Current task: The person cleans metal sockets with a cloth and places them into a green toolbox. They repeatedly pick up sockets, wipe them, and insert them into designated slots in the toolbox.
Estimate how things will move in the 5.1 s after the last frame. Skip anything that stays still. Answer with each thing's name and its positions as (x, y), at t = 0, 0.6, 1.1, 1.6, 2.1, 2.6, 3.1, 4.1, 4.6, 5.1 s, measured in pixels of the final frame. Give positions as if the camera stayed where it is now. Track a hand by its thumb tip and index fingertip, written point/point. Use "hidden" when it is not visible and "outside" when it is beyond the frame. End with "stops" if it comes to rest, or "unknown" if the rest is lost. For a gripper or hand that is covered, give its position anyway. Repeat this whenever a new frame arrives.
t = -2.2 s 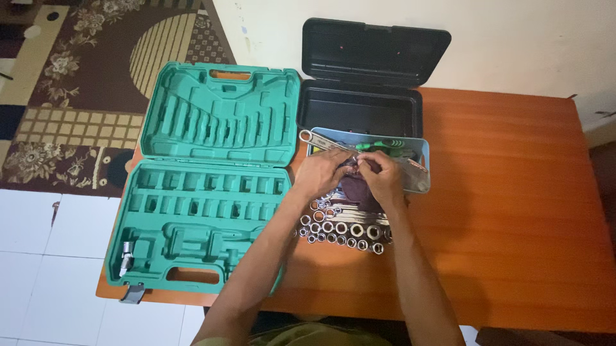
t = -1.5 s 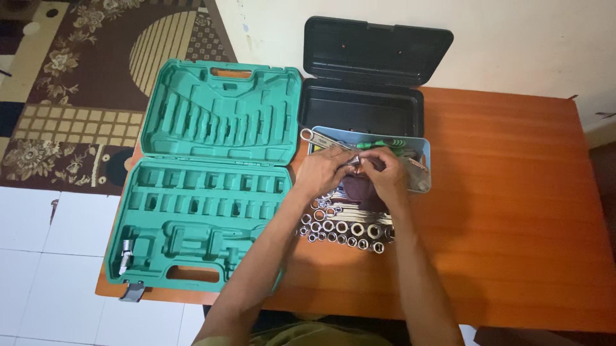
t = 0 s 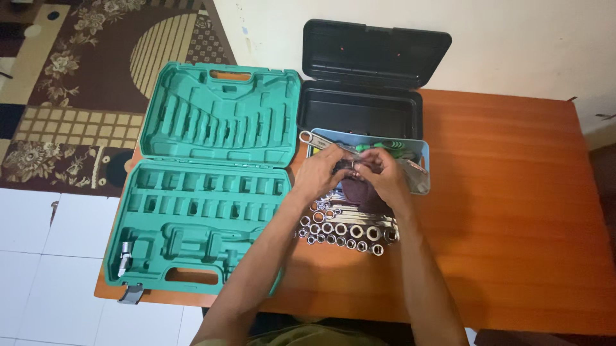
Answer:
dark maroon cloth: (360, 191) (359, 192) (358, 192) (359, 192) (360, 191) (361, 192) (362, 191) (361, 186) (332, 189) (302, 219)
long chrome socket: (349, 164) (350, 165) (347, 163) (347, 166) (349, 159) (346, 163) (349, 163) (345, 150) (298, 164) (222, 218)
left hand: (348, 174)/(348, 157) (353, 174)/(351, 157) (352, 171)/(347, 160) (350, 174)/(352, 155) (350, 164)/(353, 151) (349, 170)/(347, 154) (352, 171)/(351, 155) (344, 157)/(343, 142) (302, 182)/(293, 161) (232, 234)/(217, 223)
right hand: (358, 165)/(361, 157) (357, 162)/(359, 159) (351, 169)/(354, 161) (356, 163)/(361, 161) (360, 165)/(358, 157) (358, 164)/(355, 160) (363, 161)/(363, 157) (353, 159)/(353, 149) (313, 155)/(314, 150) (236, 208)/(237, 200)

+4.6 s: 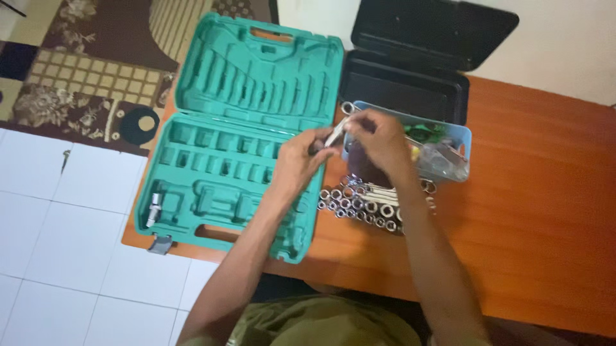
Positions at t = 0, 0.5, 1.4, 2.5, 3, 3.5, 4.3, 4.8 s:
dark maroon cloth: (364, 163) (331, 190) (302, 203) (299, 228) (413, 242) (419, 255) (409, 200) (410, 201)
long chrome socket: (336, 134) (251, 181) (214, 197) hidden (208, 207) stops
long chrome socket: (392, 226) (392, 226) (392, 226) (392, 226) (410, 229) (419, 242) (399, 145) (394, 145)
left hand: (336, 153)/(329, 130) (260, 198)/(245, 186) (223, 205)/(210, 202) (242, 195)/(235, 191) (380, 236)/(377, 230) (402, 247)/(407, 229) (388, 154)/(388, 137) (392, 155)/(389, 138)
right hand: (349, 127)/(349, 122) (265, 172)/(266, 165) (221, 184)/(228, 178) (281, 188)/(284, 188) (400, 242)/(407, 224) (404, 253)/(412, 237) (405, 148)/(408, 138) (398, 142)/(394, 139)

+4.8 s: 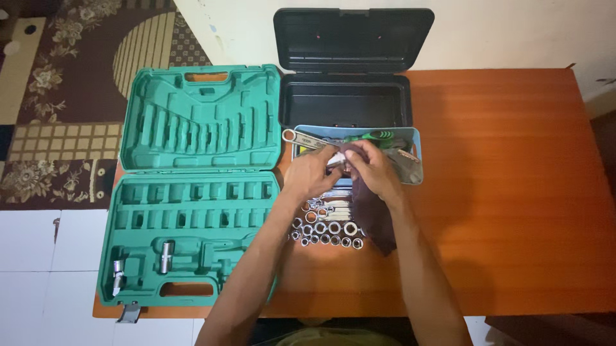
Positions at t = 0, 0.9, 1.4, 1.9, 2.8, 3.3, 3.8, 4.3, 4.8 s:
left hand: (342, 168)/(337, 151) (342, 165)/(339, 145) (343, 167)/(337, 151) (341, 165)/(335, 148) (341, 167)/(340, 146) (340, 165)/(339, 147) (332, 160)/(333, 149) (340, 166)/(339, 150) (338, 165)/(334, 151)

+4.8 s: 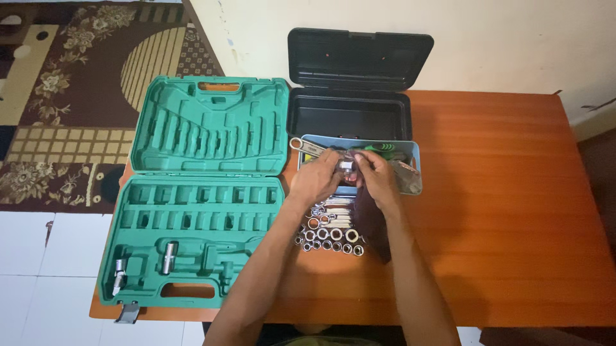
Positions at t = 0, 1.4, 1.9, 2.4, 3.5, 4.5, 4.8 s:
left hand: (341, 173)/(338, 160) (345, 173)/(340, 159) (343, 174)/(338, 155) (345, 172)/(348, 153) (351, 182)/(348, 164) (349, 175)/(348, 157) (343, 164)/(345, 157)
right hand: (357, 157)/(350, 155) (362, 161)/(358, 159) (352, 167)/(354, 161) (354, 166)/(356, 163) (352, 172)/(349, 167) (350, 170)/(353, 165) (354, 167)/(352, 163)

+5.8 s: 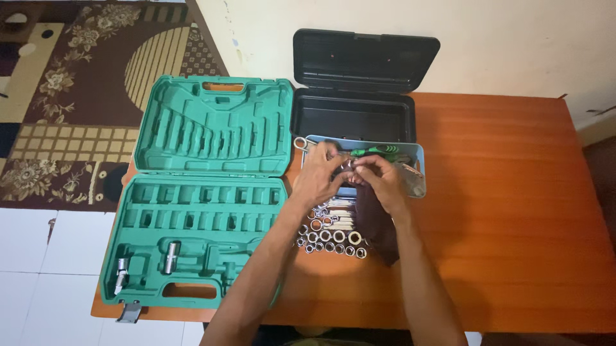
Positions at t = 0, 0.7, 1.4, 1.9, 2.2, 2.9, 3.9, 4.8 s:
dark maroon cloth: (374, 219) (371, 214) (370, 215) (372, 216) (371, 214) (361, 214) stops
long chrome socket: (346, 166) (351, 168) (347, 166) (355, 159) (356, 155) (334, 159) stops
left hand: (349, 175)/(348, 156) (352, 178)/(346, 155) (353, 173)/(349, 157) (351, 177)/(354, 152) (349, 173)/(349, 151) (335, 175)/(331, 155) (337, 174)/(334, 153) (341, 175)/(332, 151)
right hand: (359, 168)/(357, 163) (357, 162)/(358, 150) (358, 161)/(357, 148) (355, 165)/(356, 155) (354, 166)/(356, 152) (332, 171)/(333, 153) (337, 171)/(336, 151) (343, 162)/(345, 158)

